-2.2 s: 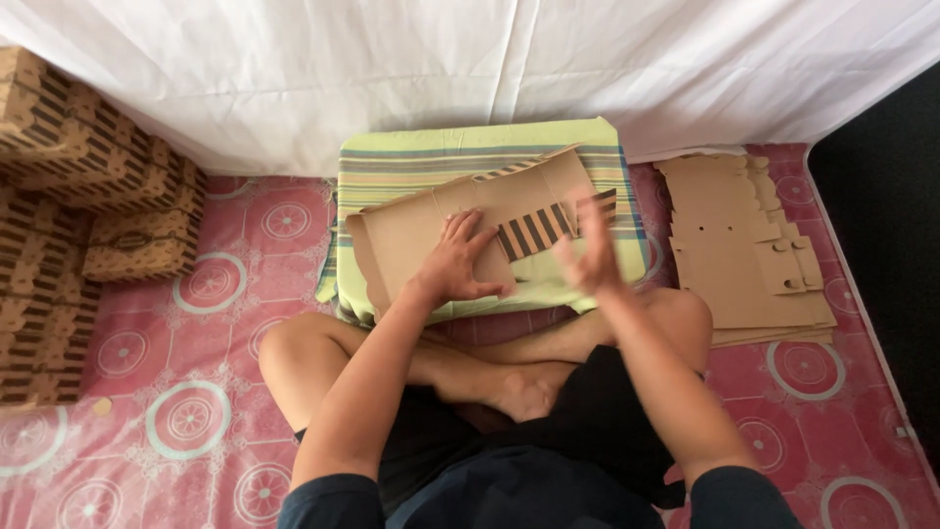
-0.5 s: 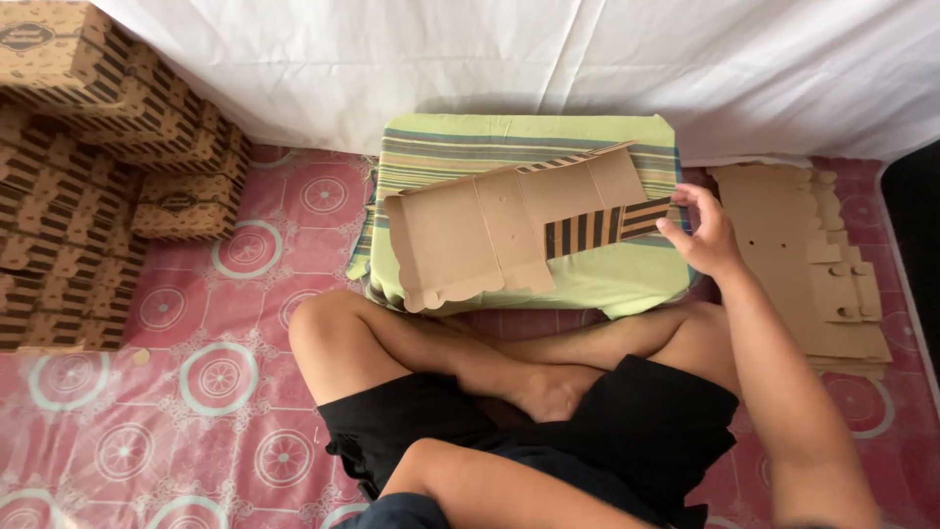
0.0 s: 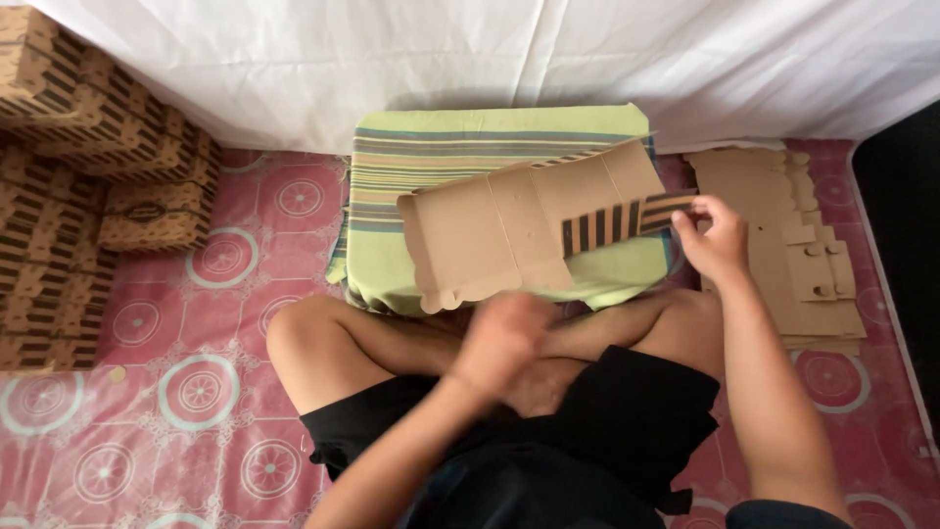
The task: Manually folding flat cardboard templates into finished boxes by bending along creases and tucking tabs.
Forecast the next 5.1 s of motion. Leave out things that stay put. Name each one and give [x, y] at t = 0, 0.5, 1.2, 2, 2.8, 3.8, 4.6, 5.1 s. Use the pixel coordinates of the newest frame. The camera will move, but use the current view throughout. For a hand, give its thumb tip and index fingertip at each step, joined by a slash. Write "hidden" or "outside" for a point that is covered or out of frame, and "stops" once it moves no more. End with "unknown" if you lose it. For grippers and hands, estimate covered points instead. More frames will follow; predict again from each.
brown cardboard box template with striped print: [535, 223] [532, 214] [528, 215] [530, 216] [528, 206] stops
left hand: [564, 340]/[595, 300] [488, 282]/[478, 268] [494, 283]/[471, 237] [495, 286]/[471, 236] [485, 304]/[467, 233] stops
right hand: [669, 217]/[688, 201] [532, 314]/[536, 280] [506, 309]/[512, 239] [501, 310]/[508, 230] [500, 313]/[507, 223] [498, 298]/[506, 209] [496, 330]/[508, 246] [496, 314]/[505, 231]

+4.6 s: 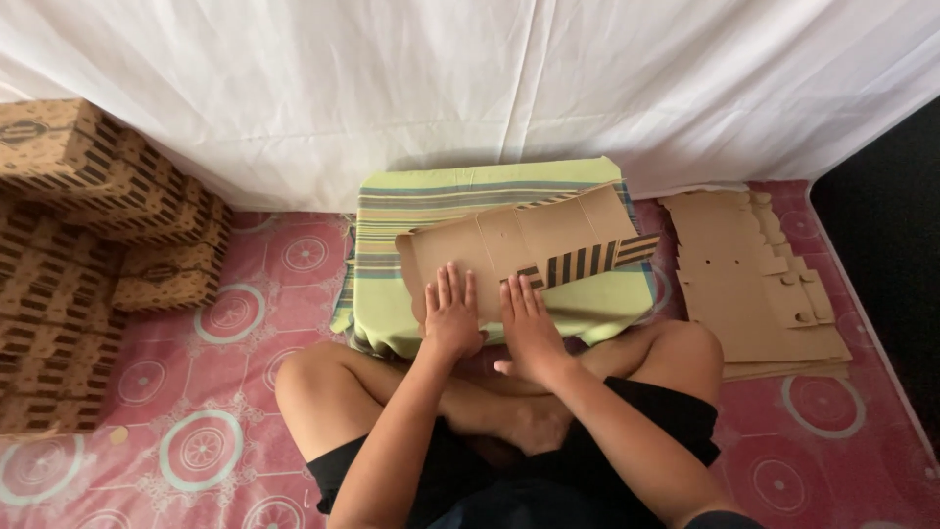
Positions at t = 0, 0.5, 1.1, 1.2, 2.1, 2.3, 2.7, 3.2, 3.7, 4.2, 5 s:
brown cardboard box template with striped print: [519, 245] [519, 244] [518, 243] [518, 242] [523, 248] [522, 246] [521, 247] [520, 247] [520, 244] [520, 246] [538, 231]
left hand: [485, 336]/[465, 274] [484, 337]/[467, 275] [473, 327]/[467, 274] [470, 326]/[467, 275] [464, 326]/[470, 277] [465, 324]/[470, 277] [463, 326]/[468, 276] [464, 327]/[468, 277] [463, 328]/[467, 277] [470, 319]/[464, 278] [501, 286]/[479, 260]
right hand: [500, 366]/[506, 285] [498, 351]/[503, 272] [499, 333]/[500, 255] [499, 344]/[502, 264] [508, 376]/[512, 295] [503, 350]/[502, 270] [510, 358]/[503, 275] [503, 340]/[494, 258] [504, 344]/[502, 265] [503, 377]/[506, 307] [508, 307]/[532, 264]

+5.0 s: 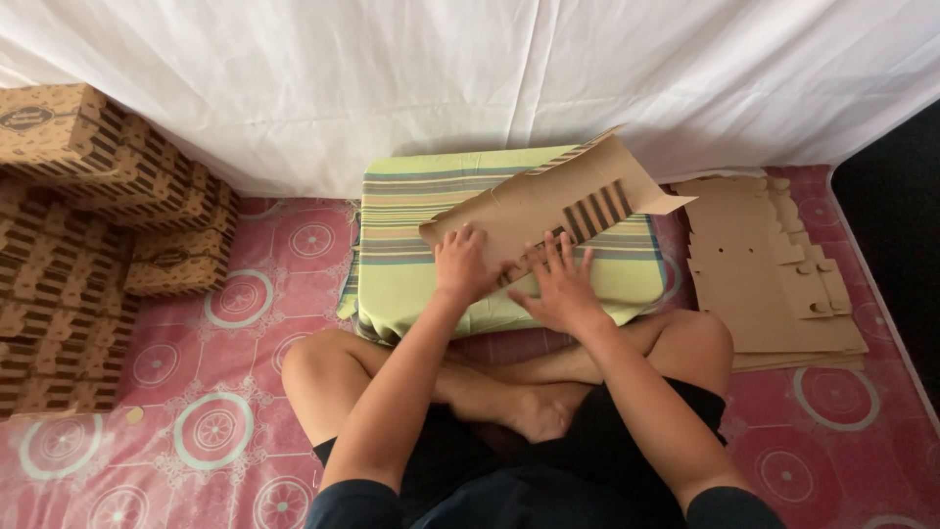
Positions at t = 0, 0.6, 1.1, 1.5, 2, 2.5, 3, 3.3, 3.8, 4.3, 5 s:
left hand: [504, 268]/[481, 241] [466, 294]/[457, 247] [462, 296]/[459, 246] [461, 297]/[459, 247] [462, 295]/[458, 248] [461, 294]/[459, 247] [461, 295]/[459, 249] [460, 294]/[459, 249] [459, 296]/[459, 248] [459, 295]/[458, 249] [428, 271]/[418, 244]
right hand: [508, 288]/[534, 245] [470, 330]/[501, 266] [444, 374]/[466, 301] [496, 308]/[522, 257] [450, 339]/[491, 276] [467, 343]/[474, 291] [456, 330]/[490, 269] [433, 367]/[466, 293] [477, 319]/[496, 266] [437, 358]/[471, 287] [591, 286]/[612, 264]

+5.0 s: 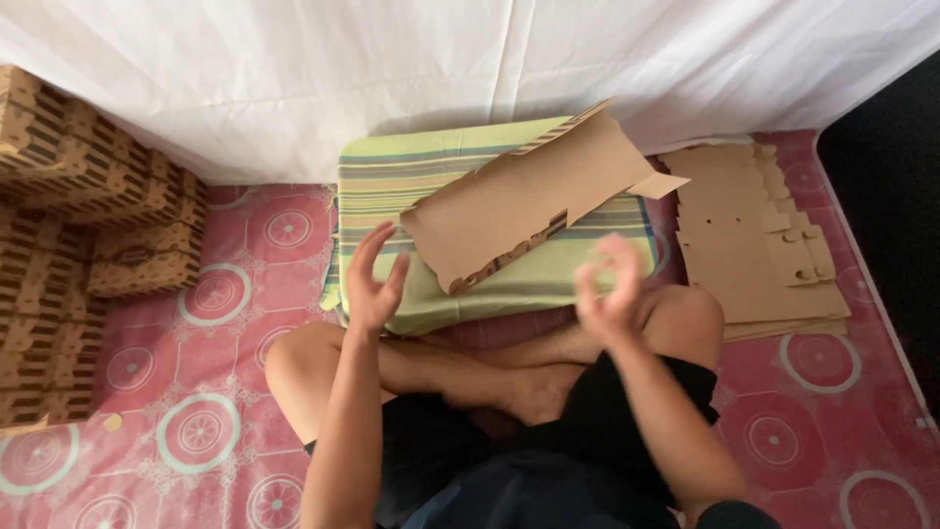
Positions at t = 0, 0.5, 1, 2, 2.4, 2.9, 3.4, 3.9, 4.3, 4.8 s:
brown cardboard box template with striped print: [526, 198] [511, 196] [484, 238] [449, 271] [486, 267] [491, 287] [501, 295] [506, 304] [501, 294] [505, 287]
left hand: [411, 255]/[398, 226] [460, 341]/[450, 315] [418, 267]/[407, 268] [388, 246]/[380, 217] [423, 279]/[417, 210] [418, 258]/[397, 219] [419, 248]/[400, 218] [432, 278]/[427, 258] [432, 264]/[400, 242] [574, 283]/[580, 276]
right hand: [580, 262]/[601, 237] [644, 209]/[651, 196] [544, 363]/[554, 370] [579, 353]/[569, 319] [554, 233]/[562, 191] [577, 217]/[567, 215] [576, 236]/[573, 213] [580, 237]/[578, 234] [571, 246]/[588, 211] [553, 274]/[581, 265]

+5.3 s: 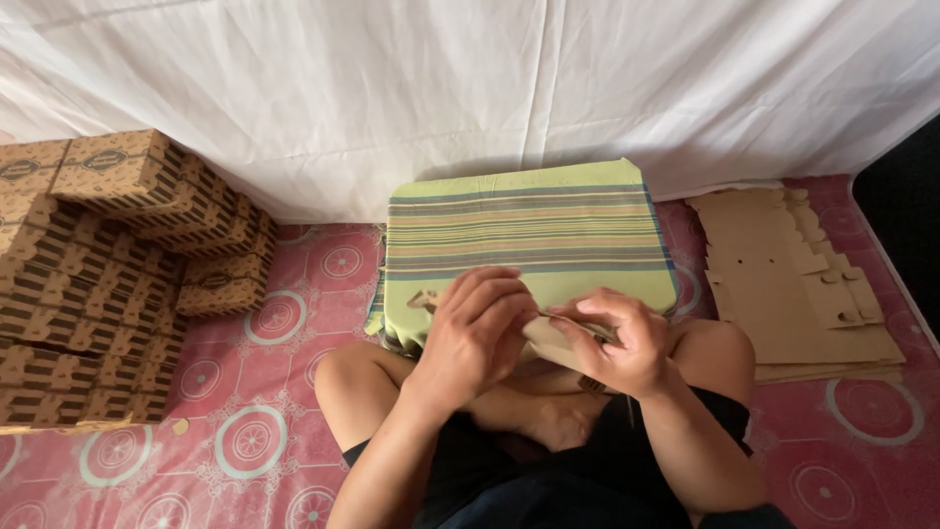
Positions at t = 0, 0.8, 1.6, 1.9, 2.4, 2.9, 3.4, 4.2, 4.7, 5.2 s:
brown cardboard box template with striped print: [532, 332] [544, 336] [544, 315] [539, 314] [532, 318] [523, 318] [511, 306] [478, 238] [489, 271] [493, 274]
left hand: [534, 302]/[534, 305] [489, 290]/[486, 293] [476, 288]/[432, 265] [525, 298]/[478, 280] [512, 294]/[471, 282] [487, 287]/[441, 274] [471, 286]/[420, 275] [396, 187]/[358, 190] [430, 358]/[433, 350] [484, 374]/[485, 378]
right hand: [553, 314]/[578, 301] [584, 315]/[625, 299] [610, 289]/[653, 272] [537, 284]/[541, 262] [527, 277]/[530, 285] [545, 268]/[548, 275] [557, 265]/[558, 270] [589, 278]/[599, 250] [637, 319]/[625, 322] [564, 356]/[568, 357]

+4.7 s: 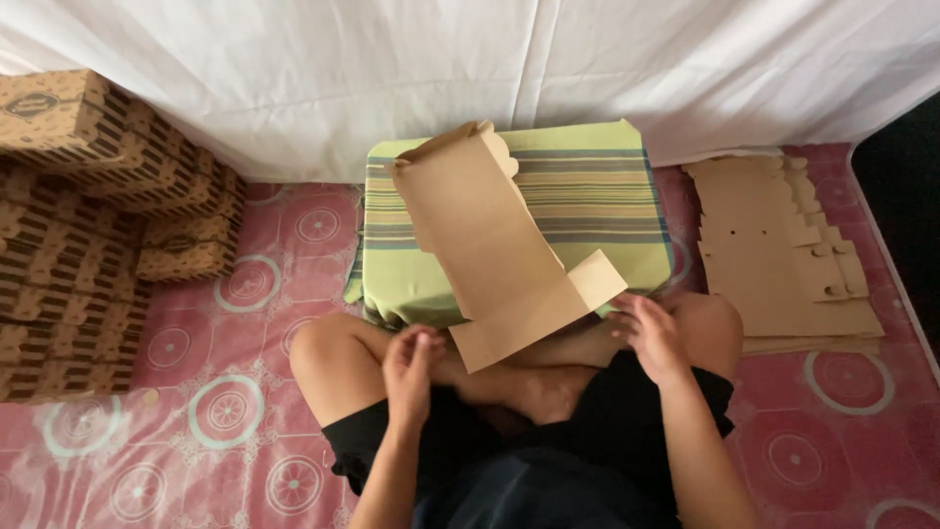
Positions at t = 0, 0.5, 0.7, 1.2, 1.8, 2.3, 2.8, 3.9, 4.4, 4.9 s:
brown cardboard box template with striped print: [485, 242] [488, 245] [494, 243] [494, 246] [492, 236] [496, 229] [500, 230] [491, 233] stops
left hand: [421, 333]/[424, 324] [476, 348]/[477, 353] [481, 347]/[478, 343] [477, 350]/[477, 355] [482, 339]/[451, 321] [546, 314]/[539, 299] [543, 321]/[553, 292] [552, 321]/[547, 291] [551, 316]/[555, 292] [561, 310]/[562, 292]
right hand: [637, 296]/[623, 298] [559, 331]/[562, 332] [561, 332]/[562, 330] [556, 329]/[558, 330] [564, 291]/[577, 267] [580, 295]/[579, 270] [575, 301]/[578, 274] [563, 297]/[569, 282] outside [555, 292]/[543, 342]

